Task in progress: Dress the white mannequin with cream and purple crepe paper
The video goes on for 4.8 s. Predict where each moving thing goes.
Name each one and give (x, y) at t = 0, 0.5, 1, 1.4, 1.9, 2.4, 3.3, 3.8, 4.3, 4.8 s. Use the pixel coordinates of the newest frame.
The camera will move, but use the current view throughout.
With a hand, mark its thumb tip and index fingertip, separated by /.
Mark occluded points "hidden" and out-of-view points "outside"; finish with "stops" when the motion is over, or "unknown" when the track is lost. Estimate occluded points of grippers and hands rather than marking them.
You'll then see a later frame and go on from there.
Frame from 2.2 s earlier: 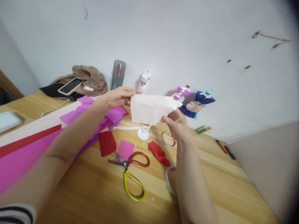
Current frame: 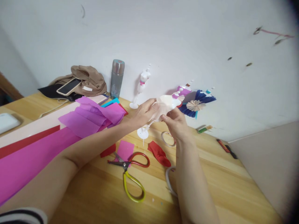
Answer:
cream crepe paper piece: (160, 109) (160, 109) (160, 109) (159, 109) (162, 107) (156, 111) (153, 110) (150, 108) (153, 108) (157, 106)
left hand: (160, 103)/(160, 108) (155, 106)/(156, 110) (155, 106)/(155, 113) (156, 105)/(152, 112) (155, 107)/(154, 111) (150, 114)/(150, 111) (144, 107)/(149, 97) (139, 101)/(140, 101) (139, 101)/(144, 99) (148, 104)/(145, 106)

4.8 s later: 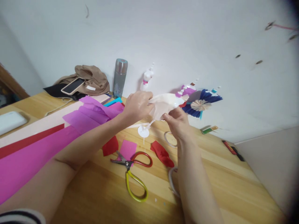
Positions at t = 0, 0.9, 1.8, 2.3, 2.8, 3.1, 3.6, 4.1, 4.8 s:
left hand: (151, 103)/(148, 105) (168, 115)/(160, 107) (163, 109)/(160, 116) (163, 110)/(164, 109) (164, 110)/(164, 108) (164, 110)/(163, 109) (169, 113)/(165, 107) (168, 110)/(163, 108) (161, 109)/(162, 111)

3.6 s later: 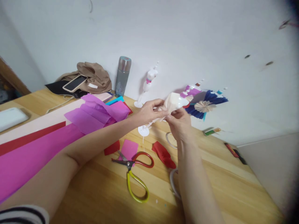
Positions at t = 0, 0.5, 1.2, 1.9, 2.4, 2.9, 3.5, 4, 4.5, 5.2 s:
cream crepe paper piece: (169, 105) (168, 104) (169, 103) (163, 108) (166, 107) (165, 106) (166, 106) (165, 106) (167, 105) (168, 104)
left hand: (173, 114)/(169, 107) (172, 111)/(167, 108) (165, 109)/(165, 111) (152, 102)/(154, 105) (162, 105)/(164, 107) (161, 106)/(160, 108) (161, 107)/(162, 99) (159, 104)/(159, 101) (163, 109)/(158, 109) (161, 110)/(161, 113)
right hand: (165, 115)/(168, 107) (164, 116)/(166, 106) (168, 110)/(167, 106) stops

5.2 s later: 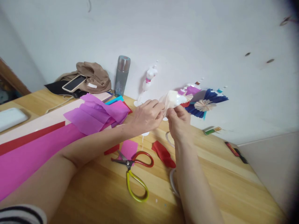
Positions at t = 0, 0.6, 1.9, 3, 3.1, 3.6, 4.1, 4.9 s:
cream crepe paper piece: (167, 103) (165, 101) (161, 108) (161, 111) (163, 108) (164, 105) stops
left hand: (161, 109)/(160, 112) (158, 112)/(161, 112) (155, 102)/(156, 102) (161, 107)/(153, 108) (159, 108)/(153, 108) (158, 109)/(160, 111) (161, 106)/(159, 112) (163, 105)/(166, 104)
right hand: (167, 108)/(166, 106) (166, 108)/(164, 105) (165, 110)/(165, 103) (164, 109)/(165, 103) (164, 109)/(165, 103) (163, 109)/(164, 103) (163, 109)/(165, 105) (161, 109)/(164, 104)

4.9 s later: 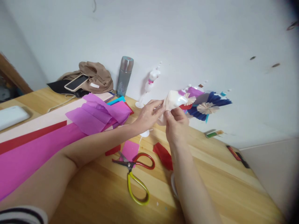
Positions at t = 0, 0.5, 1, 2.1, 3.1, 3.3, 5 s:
white mannequin on a stand: (178, 100) (178, 100) (178, 100) (180, 104) (181, 105) (182, 105) (178, 103)
left hand: (166, 107)/(170, 106) (170, 107)/(169, 106) (170, 108)/(167, 107) (171, 109)/(164, 113) (173, 111)/(164, 114) (172, 112)/(165, 115) (166, 106)/(165, 113)
right hand: (164, 111)/(167, 106) (165, 111)/(169, 106) (165, 111)/(168, 106) (177, 109)/(175, 107) (180, 110)/(175, 110) (180, 111)/(177, 109) (167, 111)/(168, 103)

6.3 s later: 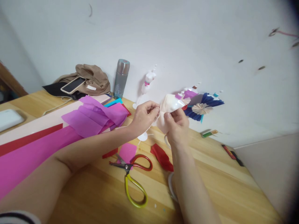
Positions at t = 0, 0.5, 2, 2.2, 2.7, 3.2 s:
left hand: (159, 109)/(159, 112) (161, 113)/(160, 109) (152, 108)/(153, 112) (155, 111)/(155, 114) (159, 107)/(155, 107) (156, 107)/(153, 110)

